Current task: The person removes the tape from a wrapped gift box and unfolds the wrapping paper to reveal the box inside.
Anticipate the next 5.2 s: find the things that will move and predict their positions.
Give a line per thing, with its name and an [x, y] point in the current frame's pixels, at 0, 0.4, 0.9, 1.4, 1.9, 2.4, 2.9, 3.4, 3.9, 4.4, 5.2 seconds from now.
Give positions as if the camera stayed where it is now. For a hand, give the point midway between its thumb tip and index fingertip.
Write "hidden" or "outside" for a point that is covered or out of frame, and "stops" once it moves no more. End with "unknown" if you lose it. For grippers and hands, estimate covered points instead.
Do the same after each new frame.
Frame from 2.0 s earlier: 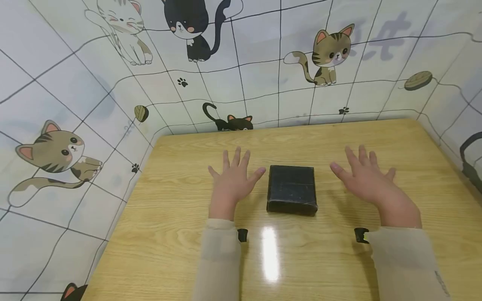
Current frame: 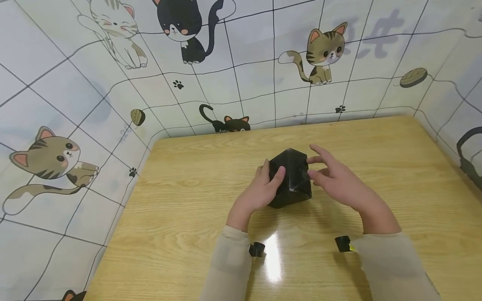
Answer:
gift box wrapped in black paper: [290, 177] [288, 183] [282, 186] [287, 192] stops
left hand: [279, 162] [284, 163] [268, 176] [273, 180] [274, 182] [281, 181] [281, 181] [285, 176] [288, 177] [284, 178] [289, 173]
right hand: [310, 158] [301, 165] [297, 181] [300, 181] [306, 188] [294, 184] [294, 184] [294, 186] [291, 190] stops

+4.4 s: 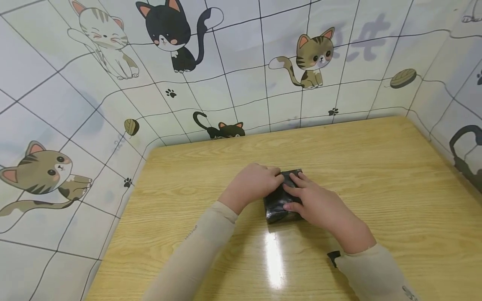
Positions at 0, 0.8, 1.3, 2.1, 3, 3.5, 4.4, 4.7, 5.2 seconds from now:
left hand: [278, 183] [284, 177] [284, 182] [280, 174] [269, 161] [270, 163] [276, 182] [273, 183] [278, 193]

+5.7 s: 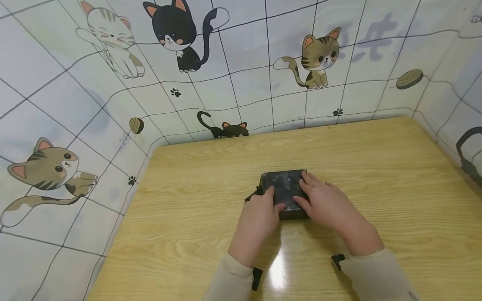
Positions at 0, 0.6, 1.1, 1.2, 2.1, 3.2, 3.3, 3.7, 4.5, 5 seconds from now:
left hand: [282, 196] [282, 195] [281, 195] [281, 194] [295, 188] [300, 190] [298, 189] [296, 184] stops

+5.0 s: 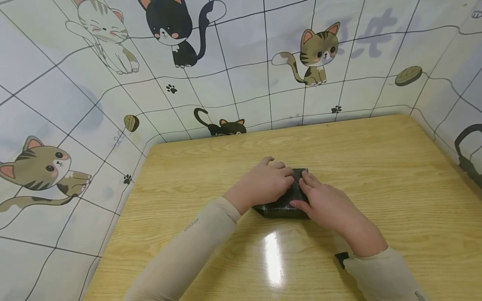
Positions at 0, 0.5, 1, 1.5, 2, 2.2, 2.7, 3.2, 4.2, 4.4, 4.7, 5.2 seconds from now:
gift box wrapped in black paper: [285, 193] [285, 193] [285, 193] [285, 193] [285, 193] [285, 194] [285, 193] [285, 193] [284, 195] [286, 198] [291, 202] [292, 203]
left hand: [292, 184] [291, 176] [289, 171] [284, 167] [283, 163] [281, 160] [283, 153] [281, 154] [274, 180] [273, 189] [276, 195] [276, 198]
right hand: [298, 192] [298, 193] [299, 193] [298, 194] [299, 194] [299, 194] [299, 194] [298, 194] [307, 185] [313, 182] [315, 176] [311, 174]

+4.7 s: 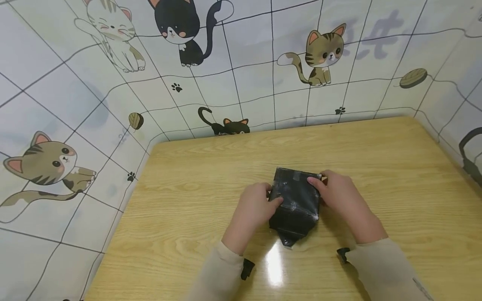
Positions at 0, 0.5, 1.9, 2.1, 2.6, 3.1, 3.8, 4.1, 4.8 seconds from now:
gift box wrapped in black paper: [295, 201] [296, 202] [295, 202] [295, 202] [296, 202] [297, 202] [296, 204] [293, 200] [285, 188]
left hand: [281, 194] [280, 197] [280, 198] [281, 198] [280, 198] [280, 198] [280, 198] [278, 189] [271, 168]
right hand: [319, 176] [315, 174] [305, 178] [306, 178] [303, 171] [310, 160] [304, 170] [307, 177] [304, 170]

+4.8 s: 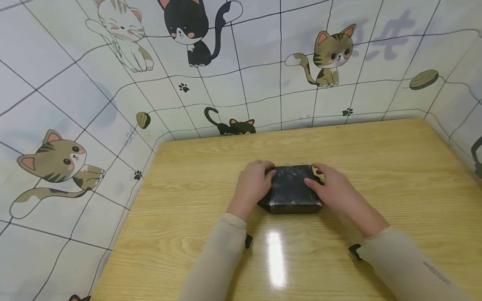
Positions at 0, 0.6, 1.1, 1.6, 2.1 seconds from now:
gift box wrapped in black paper: [291, 189] [290, 185] [291, 191] [295, 211] [295, 219]
left hand: [278, 168] [275, 169] [272, 178] [265, 226] [266, 229]
right hand: [311, 172] [305, 170] [311, 175] [327, 236] [322, 233]

